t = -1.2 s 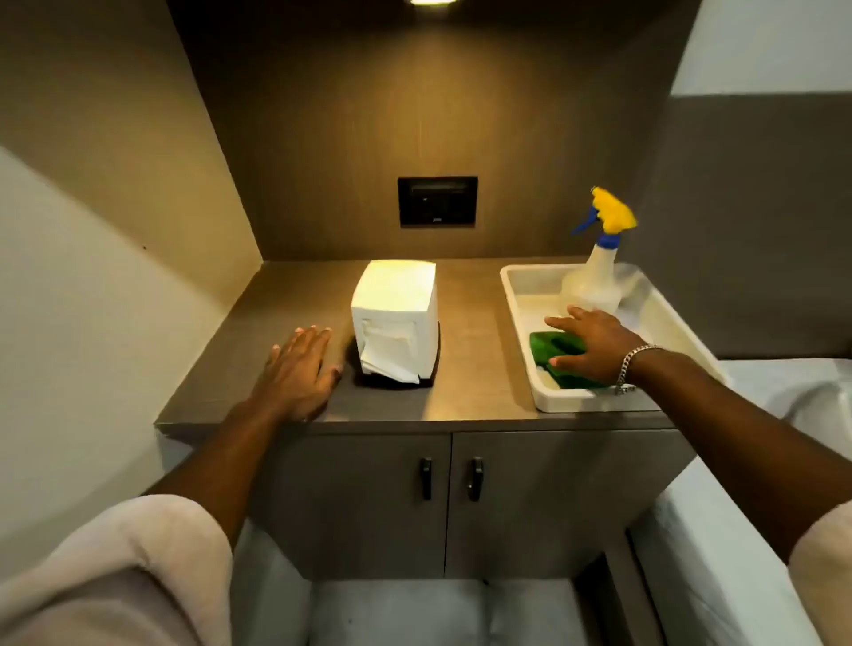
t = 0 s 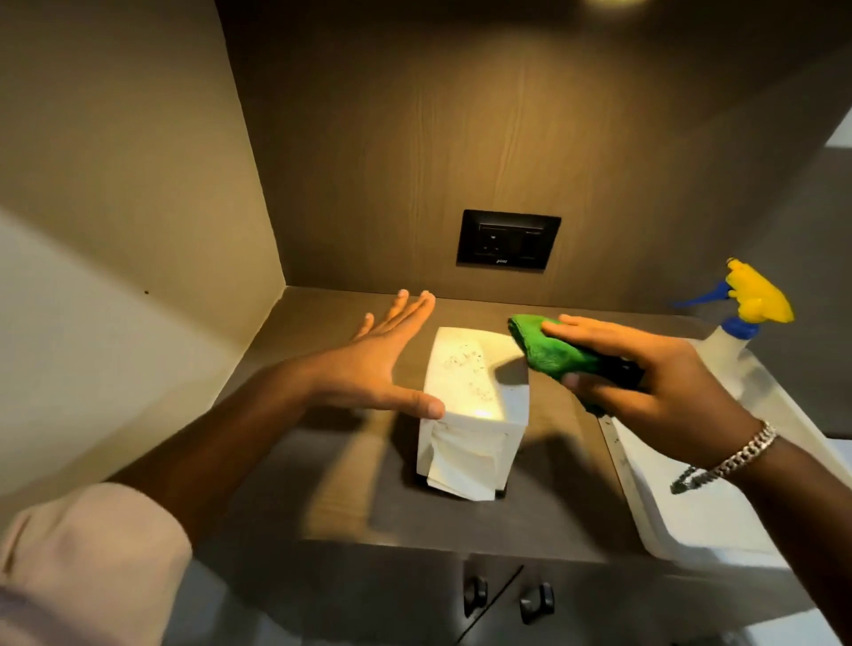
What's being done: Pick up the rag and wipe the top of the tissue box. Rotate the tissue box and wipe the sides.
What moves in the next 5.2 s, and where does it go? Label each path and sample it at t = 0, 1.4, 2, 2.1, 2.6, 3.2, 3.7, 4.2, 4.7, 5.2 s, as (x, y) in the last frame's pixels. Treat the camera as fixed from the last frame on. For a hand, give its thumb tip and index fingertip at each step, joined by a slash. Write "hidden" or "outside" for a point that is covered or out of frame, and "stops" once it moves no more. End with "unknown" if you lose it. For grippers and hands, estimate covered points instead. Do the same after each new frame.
green rag: (556, 352) (459, 319) (534, 368) (565, 420) (668, 464) (568, 465) (585, 463) (618, 438) outside (724, 588)
white tissue box: (474, 410) (473, 408) (474, 410) (471, 405) (478, 432) (487, 423) (477, 428) (457, 427) (467, 438) (482, 413)
left hand: (447, 409)/(435, 294) (438, 422)/(460, 314) (439, 424)/(455, 323) (440, 420)/(449, 314) (437, 443)/(511, 350) (490, 378)/(497, 328) (485, 383)/(501, 332) (482, 382)/(492, 331) (477, 445)/(502, 347) (569, 376)/(454, 341)
right hand: (571, 387)/(551, 323) (480, 346)/(465, 305) (513, 412)/(497, 345) (539, 465)/(519, 387) (578, 440)/(579, 406) (491, 484)/(525, 434) (498, 462)/(534, 424) (524, 414)/(551, 377) (539, 571)/(554, 524) (593, 530)/(615, 484)

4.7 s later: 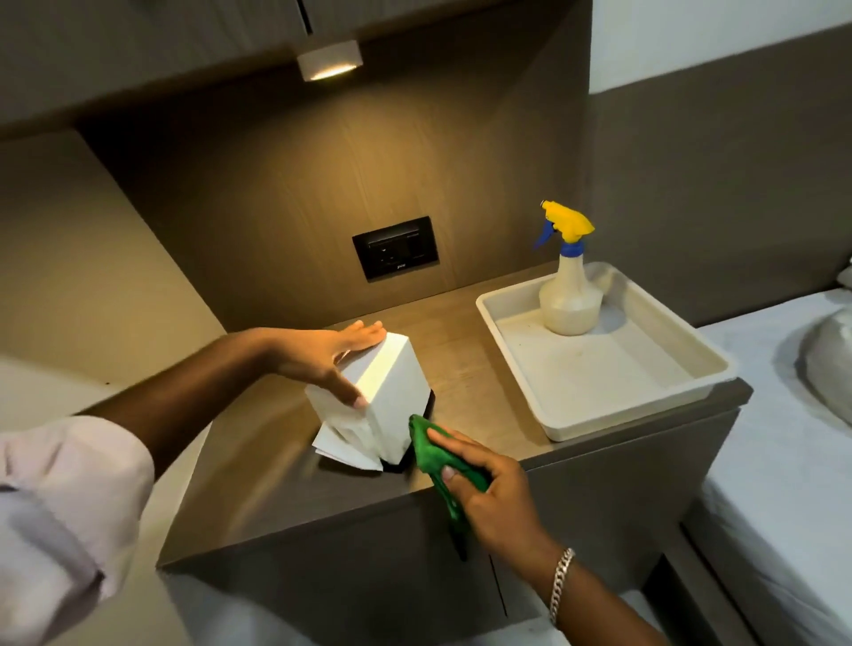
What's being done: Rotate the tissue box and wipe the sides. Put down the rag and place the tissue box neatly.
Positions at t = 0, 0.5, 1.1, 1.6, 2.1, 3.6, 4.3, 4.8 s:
green rag: (443, 464) (522, 404) (477, 373) (345, 396) (320, 379) (523, 369) (585, 362) (585, 362)
white tissue box: (374, 401) (389, 382) (381, 382) (392, 375) (391, 371) (387, 382) (387, 373) (396, 378)
left hand: (370, 399)/(385, 328) (431, 329)/(359, 338) (393, 331)/(365, 308) (393, 346)/(416, 310) (391, 343)/(416, 309) (397, 359)/(390, 313) (435, 399)/(374, 387) (379, 383)/(385, 362)
right hand: (440, 471)/(429, 429) (479, 432)/(475, 390) (440, 402)/(448, 366) (363, 428)/(393, 391) (353, 413)/(377, 378) (557, 374)/(529, 344) (405, 260)/(391, 287) (441, 301)/(407, 333)

